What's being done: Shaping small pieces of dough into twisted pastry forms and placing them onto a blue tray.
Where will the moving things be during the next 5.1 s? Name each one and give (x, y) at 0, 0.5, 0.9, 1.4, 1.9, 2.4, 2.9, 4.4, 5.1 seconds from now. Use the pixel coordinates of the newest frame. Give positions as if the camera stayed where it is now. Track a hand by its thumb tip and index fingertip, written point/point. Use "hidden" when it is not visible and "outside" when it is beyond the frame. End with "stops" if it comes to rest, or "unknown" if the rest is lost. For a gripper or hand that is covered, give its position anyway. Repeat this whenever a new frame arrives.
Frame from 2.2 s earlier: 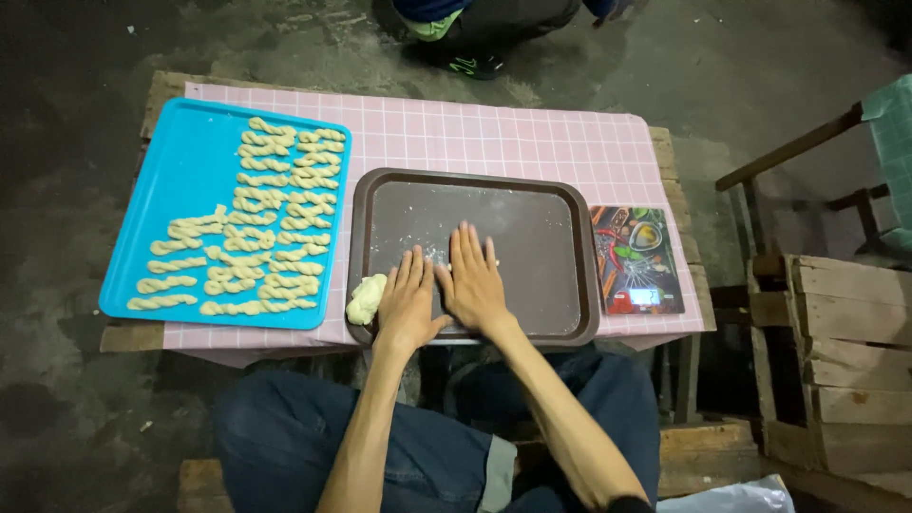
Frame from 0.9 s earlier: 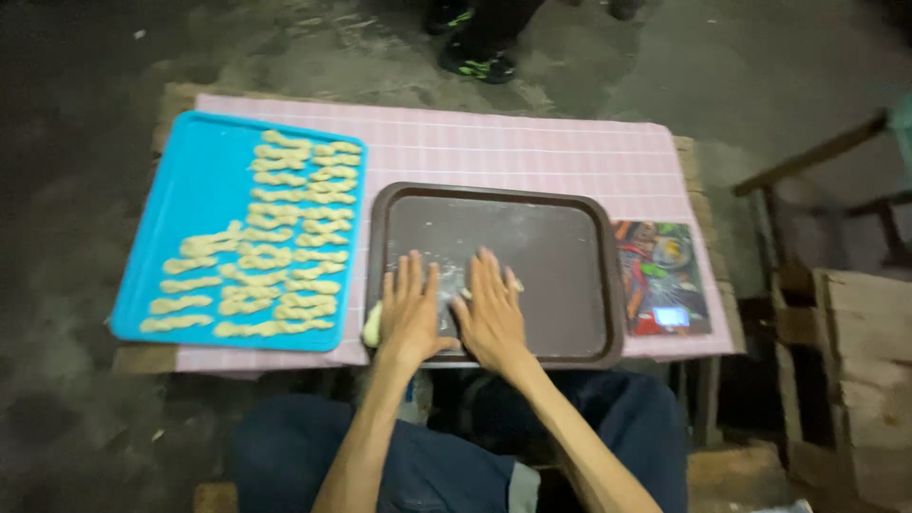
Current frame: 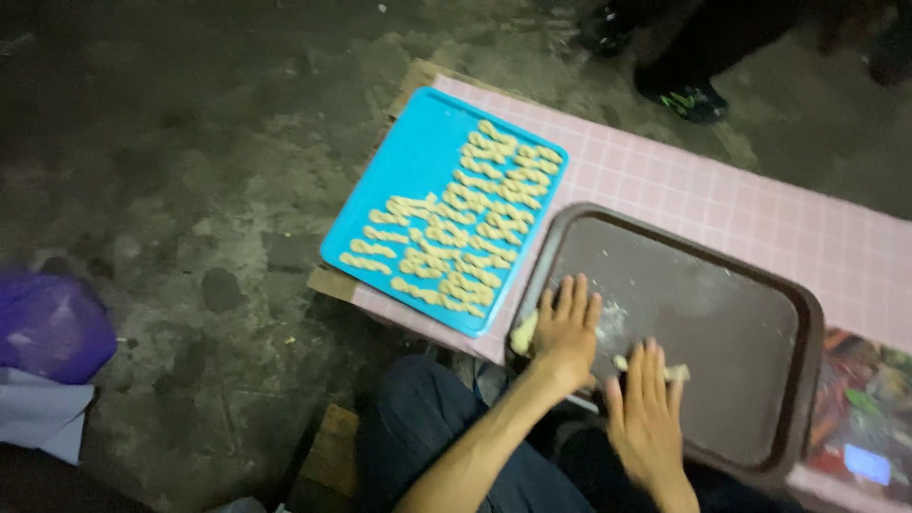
small dough strand: (651, 368) (657, 310) (650, 376) (657, 318) (644, 388) (660, 322) (653, 399) (659, 359) (660, 380)
right hand: (610, 385)/(638, 347) (619, 274)/(659, 244) (611, 399)/(633, 359) (614, 286)/(654, 259) (601, 404)/(624, 367) (620, 278)/(664, 251) (631, 423)/(663, 385) (624, 371)/(657, 338) (622, 422)/(657, 381)

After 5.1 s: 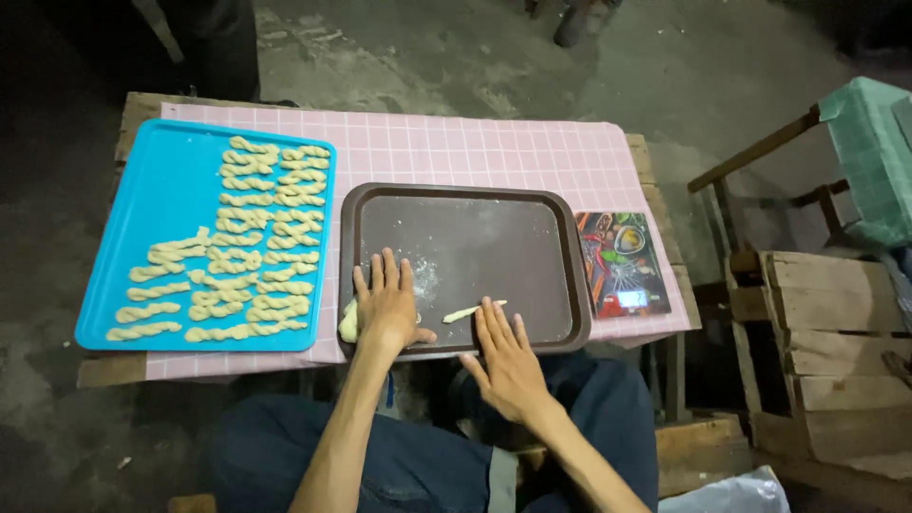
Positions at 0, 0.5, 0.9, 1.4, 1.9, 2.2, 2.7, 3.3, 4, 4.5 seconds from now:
small dough strand: (473, 309) (468, 264) (469, 303) (467, 267) (468, 307) (468, 314) (465, 278) (467, 311) (467, 273) (464, 281)
right hand: (457, 358)/(473, 311) (416, 266)/(432, 231) (426, 335)/(439, 296) (416, 267)/(436, 232) (427, 348)/(439, 303) (428, 360)/(438, 315) (418, 287)/(437, 248) (427, 346)/(432, 309) (415, 279)/(432, 242) (418, 292)/(429, 255)

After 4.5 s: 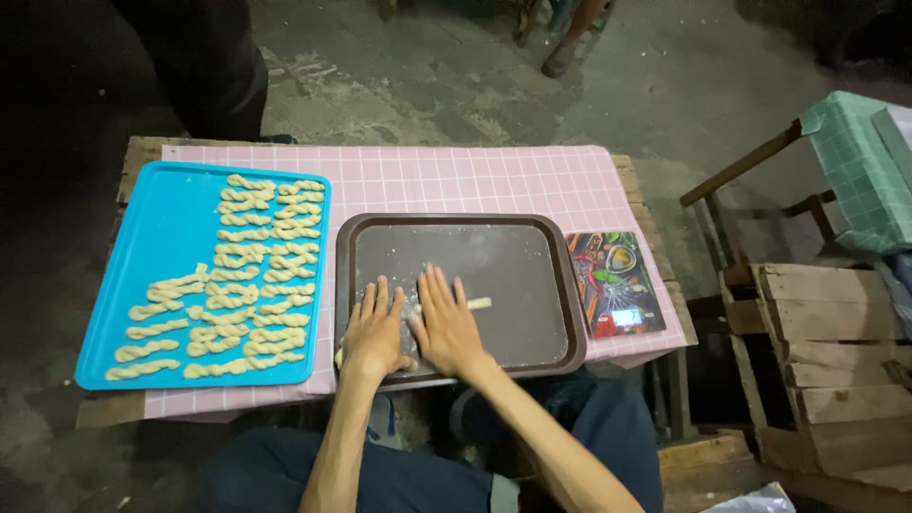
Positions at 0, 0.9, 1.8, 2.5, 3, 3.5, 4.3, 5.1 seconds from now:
small dough strand: (455, 306) (449, 296) (456, 327) (471, 334) (472, 360) (488, 399) (490, 383) (478, 334)
left hand: (412, 370)/(399, 293) (415, 372)/(399, 293) (438, 338)/(432, 332) (436, 332)/(438, 325) (437, 334)/(446, 333) (485, 371)/(484, 346) (497, 382)/(477, 355) (477, 335)/(461, 314)
right hand: (409, 319)/(420, 281) (403, 301)/(413, 262) (477, 329)/(480, 321) (507, 333)/(497, 319) (505, 343)/(489, 336) (503, 371)/(495, 367) (490, 367)/(477, 374) (481, 332)/(476, 319)

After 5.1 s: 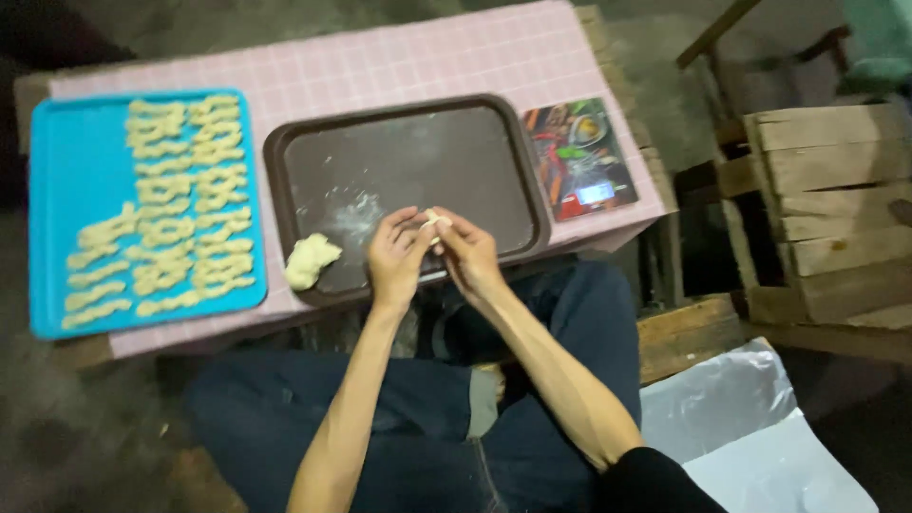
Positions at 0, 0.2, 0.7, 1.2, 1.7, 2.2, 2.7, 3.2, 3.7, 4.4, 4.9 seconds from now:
left hand: (431, 229)/(412, 210) (431, 230)/(421, 218) (432, 231)/(421, 219) (442, 247)/(434, 218) (427, 234)/(427, 228) (407, 235)/(409, 230) (425, 238)/(416, 246) (407, 230)/(410, 245) (425, 244)/(431, 237) (405, 228)/(403, 237) (438, 244)/(435, 229)
right hand: (437, 226)/(432, 214) (432, 231)/(432, 212) (433, 233)/(427, 221) (439, 225)/(433, 220) (444, 227)/(440, 215) (450, 223)/(446, 214) (451, 224)/(446, 215) (439, 232)/(434, 222) (454, 222)/(446, 212) (444, 229)/(438, 220) (460, 218)/(451, 212)

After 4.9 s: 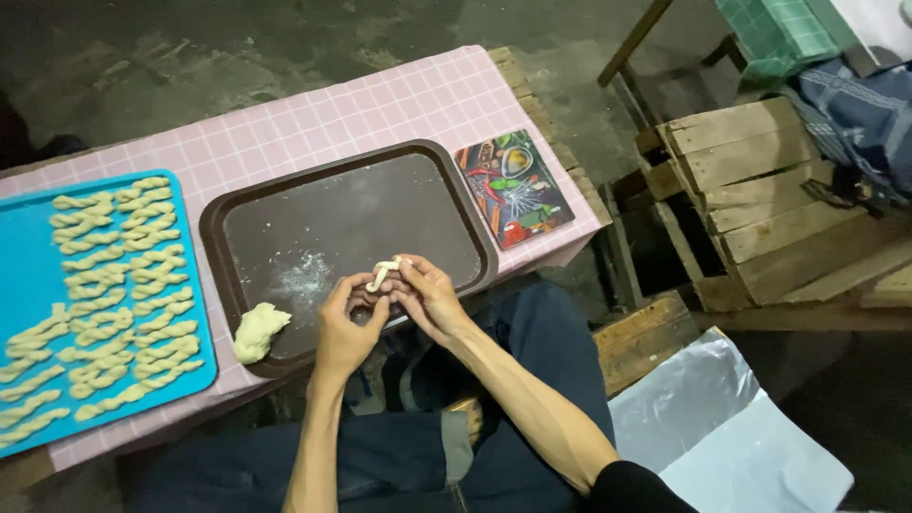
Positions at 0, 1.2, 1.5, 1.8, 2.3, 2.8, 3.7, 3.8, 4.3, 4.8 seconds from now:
small dough strand: (383, 272) (380, 274) (370, 278) (374, 279) (378, 272) (373, 281) (375, 267) (376, 274) (356, 274) (319, 293)
left hand: (381, 294)/(376, 279) (362, 283)/(363, 290) (347, 282)/(357, 285) (354, 283)/(349, 276) (357, 286)/(358, 285) (349, 287)/(340, 280) (347, 285)/(357, 285) (346, 286)/(354, 284) (334, 301)/(326, 283) (263, 321)/(269, 325)
right hand: (401, 264)/(392, 259) (396, 266)/(388, 264) (389, 274)/(380, 274) (386, 276)/(377, 277) (395, 269)/(385, 269) (391, 271)/(383, 272) (392, 273)/(387, 269) (389, 279)/(387, 273) (370, 291)/(366, 278) (312, 323)/(307, 300)

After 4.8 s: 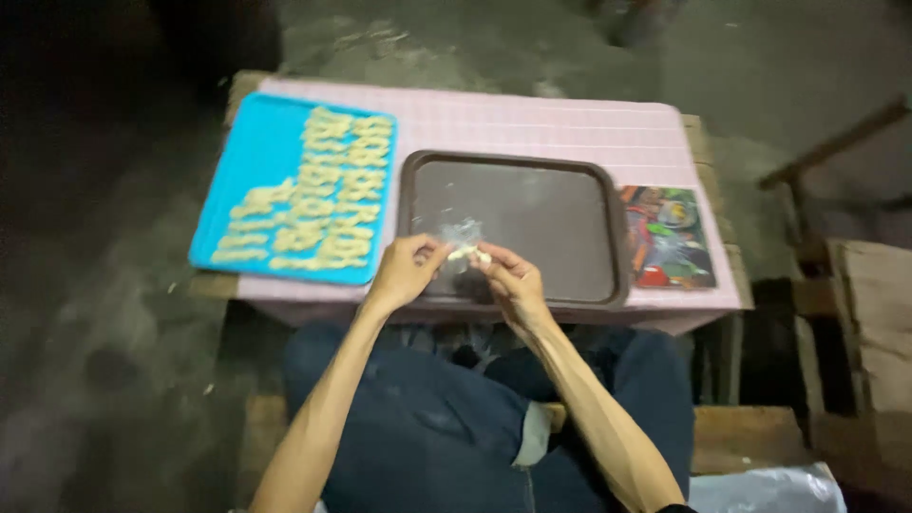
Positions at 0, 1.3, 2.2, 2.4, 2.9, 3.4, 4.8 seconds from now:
small dough strand: (467, 254) (265, 172) (263, 170) (263, 169) (271, 178) stops
left hand: (447, 247)/(445, 253) (251, 170)/(247, 164) (251, 169)/(245, 171) (254, 171)/(244, 176) (261, 185)/(241, 162) (303, 188)/(276, 161) (412, 278)/(416, 252)
right hand: (478, 266)/(479, 248) (279, 168)/(283, 180) (288, 182)/(281, 192) (282, 181)/(283, 191) (391, 238)/(386, 210) (413, 282)/(414, 249) (446, 256)/(447, 249)

